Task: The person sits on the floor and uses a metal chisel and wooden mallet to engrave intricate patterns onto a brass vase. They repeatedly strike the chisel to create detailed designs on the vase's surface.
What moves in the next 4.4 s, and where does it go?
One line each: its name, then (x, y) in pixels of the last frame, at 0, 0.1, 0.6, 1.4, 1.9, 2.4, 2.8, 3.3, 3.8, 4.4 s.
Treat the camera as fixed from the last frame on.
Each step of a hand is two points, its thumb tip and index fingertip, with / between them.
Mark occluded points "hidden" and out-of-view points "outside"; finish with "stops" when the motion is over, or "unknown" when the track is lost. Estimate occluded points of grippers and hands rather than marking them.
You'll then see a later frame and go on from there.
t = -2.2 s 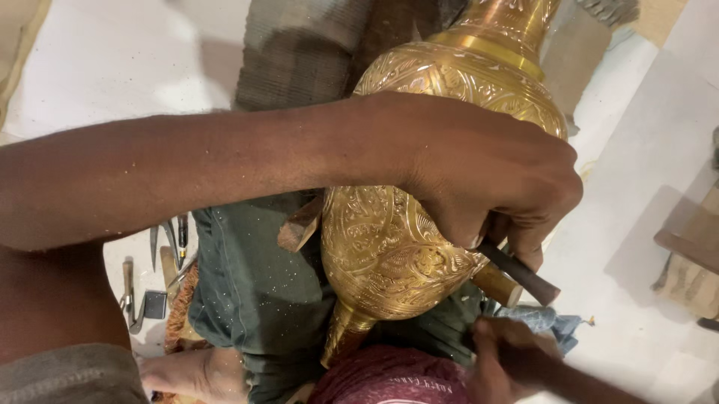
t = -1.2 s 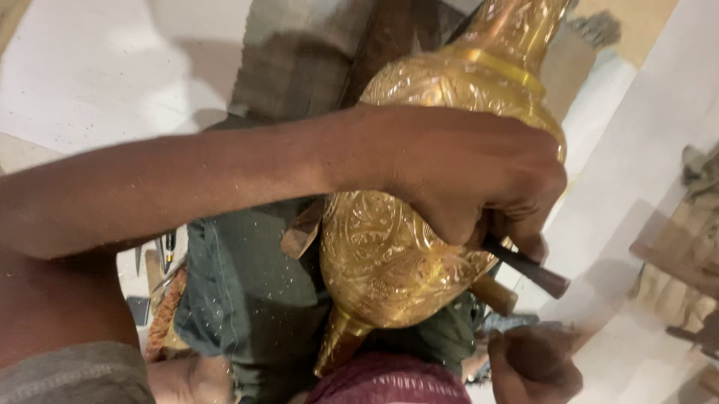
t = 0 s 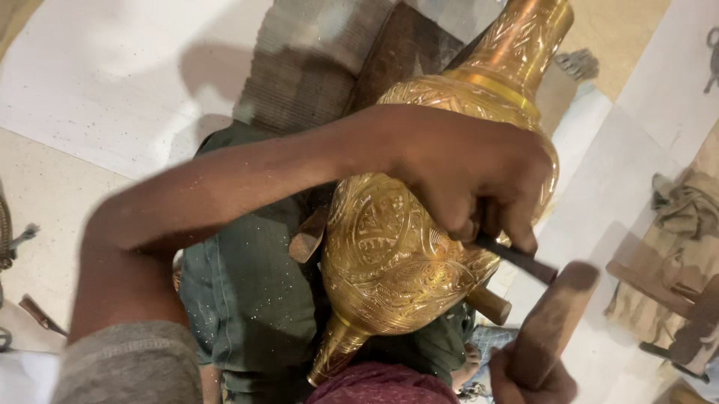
dark metal chisel: (516, 257) (553, 207) (188, 266) (305, 182) (390, 114) (400, 111) (399, 111) (401, 115) (406, 111) (415, 109)
long wooden mallet stick: (553, 323) (582, 335) (583, 310) (479, 295) (646, 186) outside outside (378, 49) outside (376, 41)
left hand: (485, 234)/(503, 252) (517, 206)/(549, 219) (205, 263)/(192, 239) (321, 198)/(312, 166) (404, 129)/(397, 89) (410, 139)/(403, 91) (408, 147)/(403, 96) (412, 143)/(404, 94) (417, 150)/(419, 106) (418, 147)/(423, 102)
right hand: (501, 356)/(511, 356) (482, 356)/(500, 355) (487, 315)/(499, 292) (419, 330)/(429, 319) (548, 260)/(566, 247) (591, 60)/(590, 13) (522, 45)/(526, 2) (523, 50)/(525, 15) (509, 44)/(509, 22) (551, 29)/(536, 21)

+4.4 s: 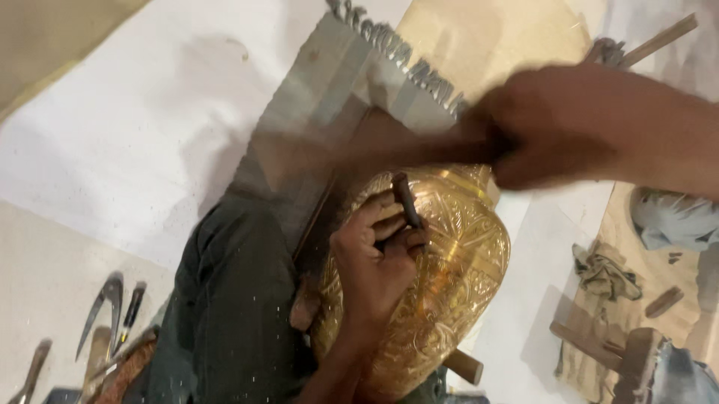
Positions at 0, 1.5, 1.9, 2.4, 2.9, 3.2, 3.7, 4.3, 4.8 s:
dark metal chisel: (407, 202) (419, 215) (418, 212) (417, 215) (420, 215) (420, 218) (419, 224) (421, 226) (421, 230)
long wooden mallet stick: (382, 151) (417, 169) (437, 139) (422, 169) (407, 158) (436, 82) (434, 101) (424, 106) (449, 84)
left hand: (408, 232)/(414, 197) (416, 237)/(423, 205) (416, 238)/(424, 207) (413, 242)/(425, 208) (417, 243)/(427, 203) (418, 246)/(424, 211) (415, 247)/(423, 215) (410, 254)/(424, 221) (417, 256)/(426, 223)
right hand: (508, 163)/(497, 155) (537, 192)/(499, 163) (539, 178)/(517, 144) (557, 182)/(517, 144) (544, 195)/(521, 169) (539, 189)/(504, 155) (542, 189)/(532, 168) (545, 197)/(518, 175) (521, 200)/(501, 164)

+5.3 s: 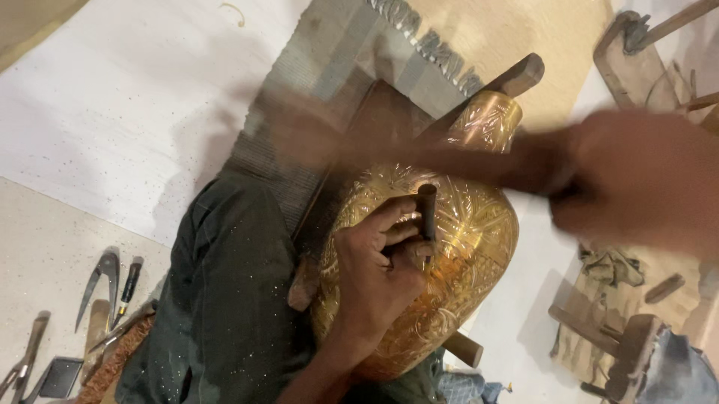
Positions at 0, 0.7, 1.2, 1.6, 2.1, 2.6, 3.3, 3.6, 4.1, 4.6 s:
dark metal chisel: (428, 214) (429, 227) (428, 225) (427, 223) (423, 229) (435, 226) stops
long wooden mallet stick: (418, 151) (424, 179) (405, 168) (448, 123) (527, 61) (477, 100) (427, 151) (428, 105) (461, 97) (422, 173)
right hand: (545, 199)/(518, 164) (574, 198)/(526, 166) (562, 208)/(535, 176) (535, 193)/(523, 164) (551, 182)/(564, 157) (549, 224)/(569, 206) (571, 214)/(542, 176) (563, 199)/(543, 180) (545, 211)/(560, 188) (565, 222)/(540, 196)

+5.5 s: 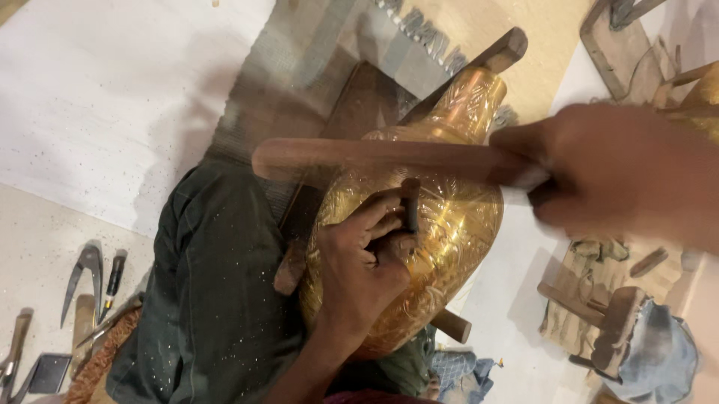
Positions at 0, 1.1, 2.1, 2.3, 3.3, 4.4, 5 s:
dark metal chisel: (411, 208) (409, 214) (407, 221) (407, 224) (403, 249) (391, 257) (394, 263)
long wooden mallet stick: (395, 163) (397, 164) (386, 158) (380, 174) (380, 211) (335, 139) (360, 203)
left hand: (399, 243)/(412, 194) (394, 243)/(406, 198) (395, 252)/(404, 209) (393, 251)/(405, 213) (390, 268)/(401, 223) (390, 276)/(395, 244) (401, 271)/(397, 252)
right hand: (531, 191)/(498, 160) (532, 191)/(495, 156) (537, 199)/(521, 186) (541, 204)/(522, 184) (541, 234)/(531, 222) (536, 252)/(513, 221) (525, 280)/(512, 246)

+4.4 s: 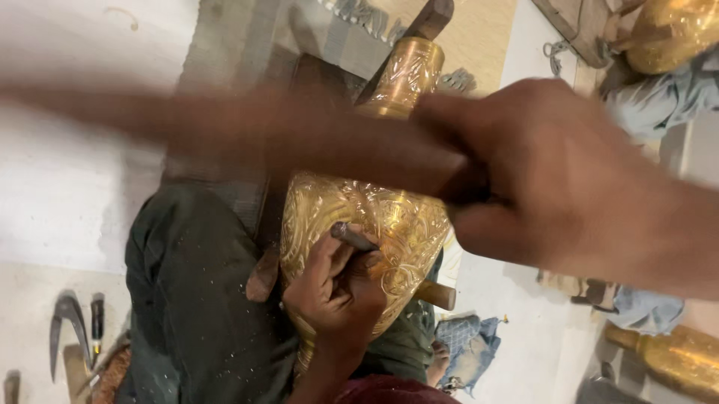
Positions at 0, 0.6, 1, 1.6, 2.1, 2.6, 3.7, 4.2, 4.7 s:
dark metal chisel: (354, 238) (356, 243) (358, 249) (362, 257) (333, 253) (344, 242) hidden hidden hidden
long wooden mallet stick: (258, 132) (299, 191) (293, 207) (233, 209) (269, 162) (491, 285) (295, 264) (215, 290) (290, 240)
left hand: (357, 257)/(354, 225) (366, 250)/(356, 232) (368, 252)/(353, 236) (375, 254)/(361, 236) (350, 253)/(340, 238) (364, 254)/(342, 219) (358, 274)/(355, 273) (374, 287)/(361, 281) (337, 258)/(311, 242)
right hand: (480, 201)/(454, 176) (473, 231)/(456, 200) (496, 241)/(491, 205) (489, 252)/(461, 228) (507, 274)/(495, 235) (457, 330)/(461, 306) (479, 319)/(434, 228) (434, 315)/(404, 253) (452, 308)/(430, 251)

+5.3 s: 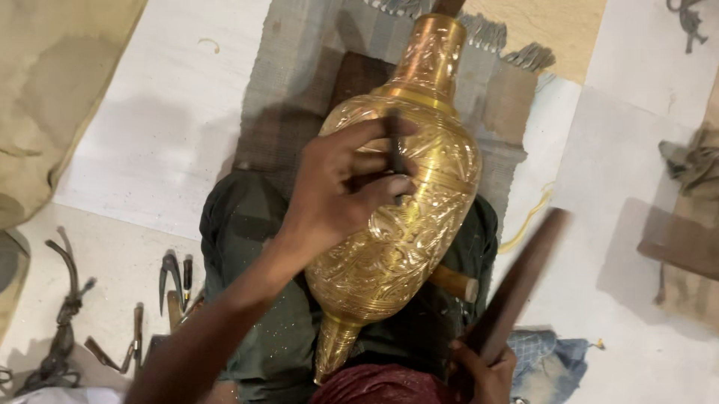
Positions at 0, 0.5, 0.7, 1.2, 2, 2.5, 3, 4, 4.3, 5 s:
dark metal chisel: (395, 155) (472, 187) (484, 214) (481, 246) (472, 254) (479, 242) (480, 234) (479, 215) (478, 219) (458, 256)
long wooden mallet stick: (517, 292) (535, 273) (547, 273) (585, 308) (520, 312) (556, 306) (565, 305) (549, 308) (564, 285) (556, 338)
left hand: (406, 179)/(415, 129) (435, 196)/(475, 180) (451, 203)/(494, 214) (453, 235)/(457, 251) (452, 253)/(446, 246) (455, 228)/(440, 224) (450, 217)/(466, 210) (447, 193)/(470, 192) (445, 197)/(452, 217) (450, 249)/(463, 232)
right hand: (453, 344)/(464, 331) (464, 309)/(476, 303) (470, 304)/(477, 309) (487, 270)/(510, 263) (468, 280)/(479, 260) (480, 282)/(494, 275) (490, 273)/(509, 272) (503, 299)/(515, 295) (500, 295)/(509, 298) (494, 307)/(506, 292)

